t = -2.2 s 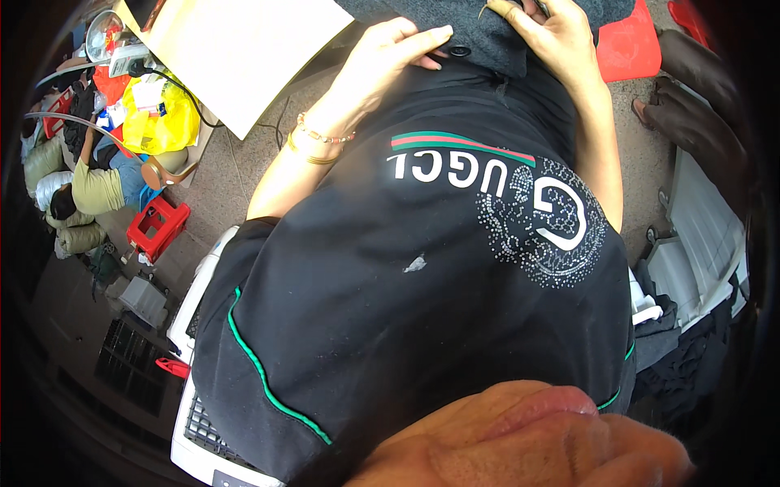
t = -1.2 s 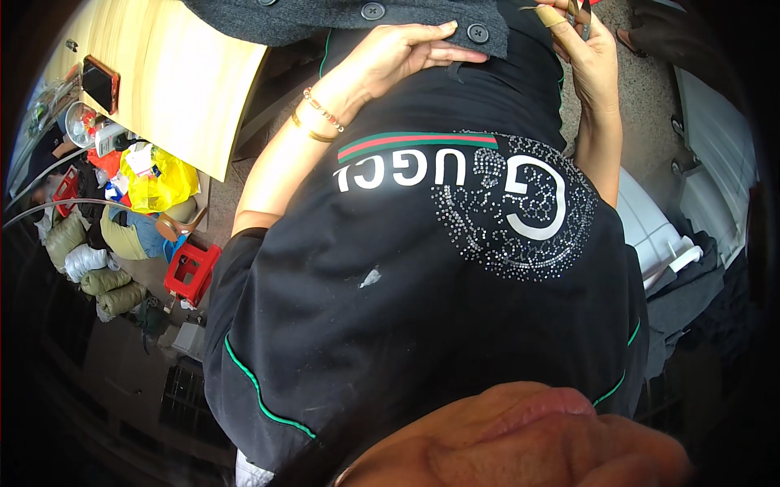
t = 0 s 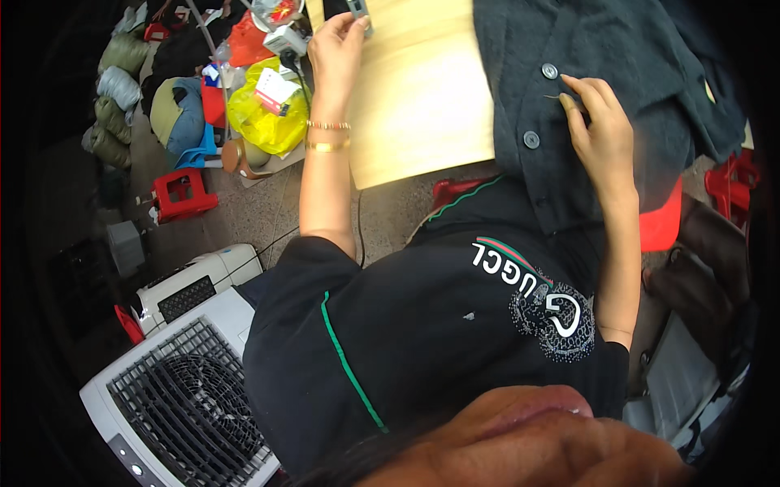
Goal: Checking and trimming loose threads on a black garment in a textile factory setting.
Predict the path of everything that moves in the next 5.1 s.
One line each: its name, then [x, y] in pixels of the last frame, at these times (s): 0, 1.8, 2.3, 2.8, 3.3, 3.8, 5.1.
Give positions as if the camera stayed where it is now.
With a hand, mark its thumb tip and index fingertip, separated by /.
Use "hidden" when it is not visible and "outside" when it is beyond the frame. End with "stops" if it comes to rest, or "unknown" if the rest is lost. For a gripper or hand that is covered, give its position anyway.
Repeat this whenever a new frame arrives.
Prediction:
dark grey buttoned cardigan: [591, 85] [638, 133] [639, 132] [650, 156] [648, 184] [649, 195] [628, 181]
right hand: [568, 100]/[569, 82] [699, 140]/[700, 125] [707, 156]/[703, 141] [723, 205]/[729, 188] [655, 220]/[662, 208] [650, 216]/[655, 205] [623, 190]/[624, 158]

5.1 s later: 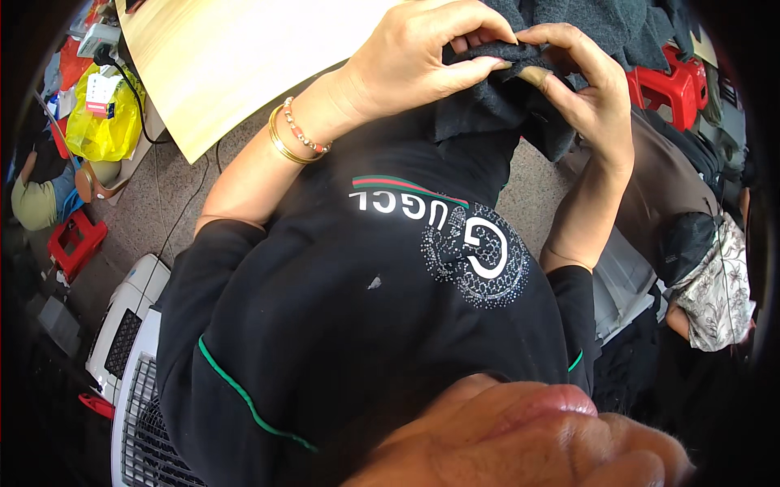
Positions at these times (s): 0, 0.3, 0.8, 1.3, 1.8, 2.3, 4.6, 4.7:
dark grey buttoned cardigan: [536, 61] [538, 67] [541, 72] [553, 65] [520, 68] [532, 20] [511, 7] [511, 13]
left hand: [492, 56]/[516, 37] [500, 66]/[518, 41] [501, 71]/[522, 53] [502, 64]/[526, 33] [477, 31]/[501, 17] outside [482, 108]/[495, 69] [482, 110]/[496, 72]
right hand: [529, 72]/[526, 34] [539, 81]/[540, 50] [544, 87]/[553, 62] [555, 64]/[568, 40] [583, 124]/[590, 96] [599, 121]/[615, 101] [515, 116]/[523, 96] [515, 119]/[522, 98]

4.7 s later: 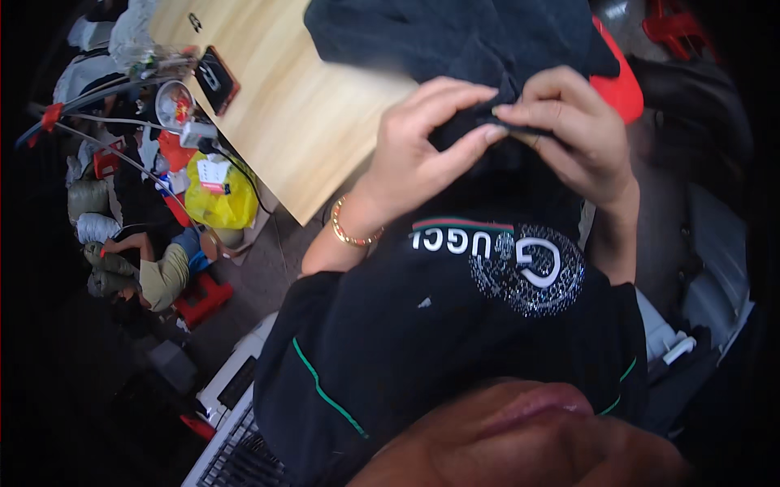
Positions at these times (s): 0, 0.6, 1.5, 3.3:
dark grey buttoned cardigan: [469, 43] [494, 89] [485, 55] [503, 105]
left hand: [493, 132]/[488, 95] [492, 137]/[495, 110] [501, 127]/[510, 117] [452, 128]/[444, 124]
right hand: [523, 128]/[510, 107] [523, 147]/[520, 107] [542, 128]/[541, 109] [588, 122]/[595, 101]

